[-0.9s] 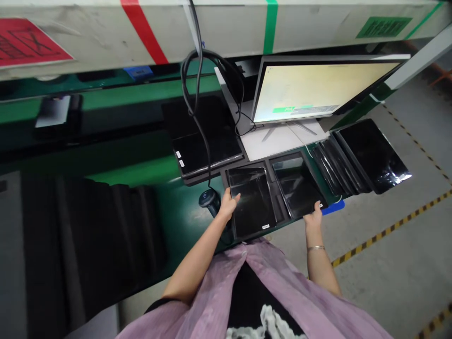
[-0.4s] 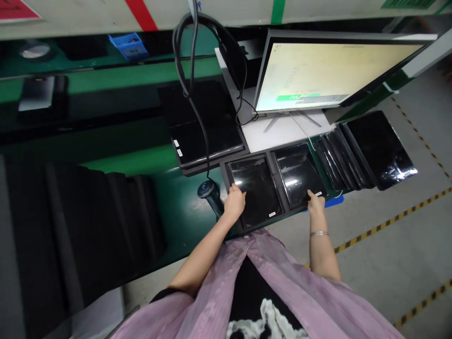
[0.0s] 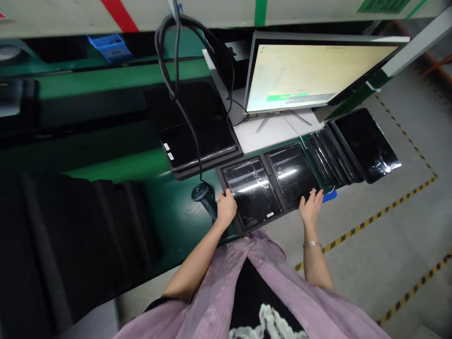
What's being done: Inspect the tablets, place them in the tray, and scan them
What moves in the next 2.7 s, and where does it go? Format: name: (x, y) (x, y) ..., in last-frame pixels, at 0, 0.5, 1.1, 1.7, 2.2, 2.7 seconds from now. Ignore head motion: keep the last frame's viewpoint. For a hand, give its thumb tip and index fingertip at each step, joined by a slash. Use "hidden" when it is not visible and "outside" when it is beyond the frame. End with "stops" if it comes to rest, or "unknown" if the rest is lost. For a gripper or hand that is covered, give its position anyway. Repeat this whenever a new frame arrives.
black handheld barcode scanner: (205, 198) (205, 198) (234, 218) (296, 230) (298, 226) (310, 212)
left hand: (231, 199)/(230, 191) (210, 210)/(202, 206) (235, 253)/(238, 237) (261, 255)/(266, 252) (265, 253)/(271, 249) (261, 235)/(266, 230)
right hand: (302, 194)/(313, 188) (295, 192)/(302, 184) (225, 233)/(231, 213) (289, 239)/(291, 224) (292, 234)/(295, 217) (302, 219)/(307, 202)

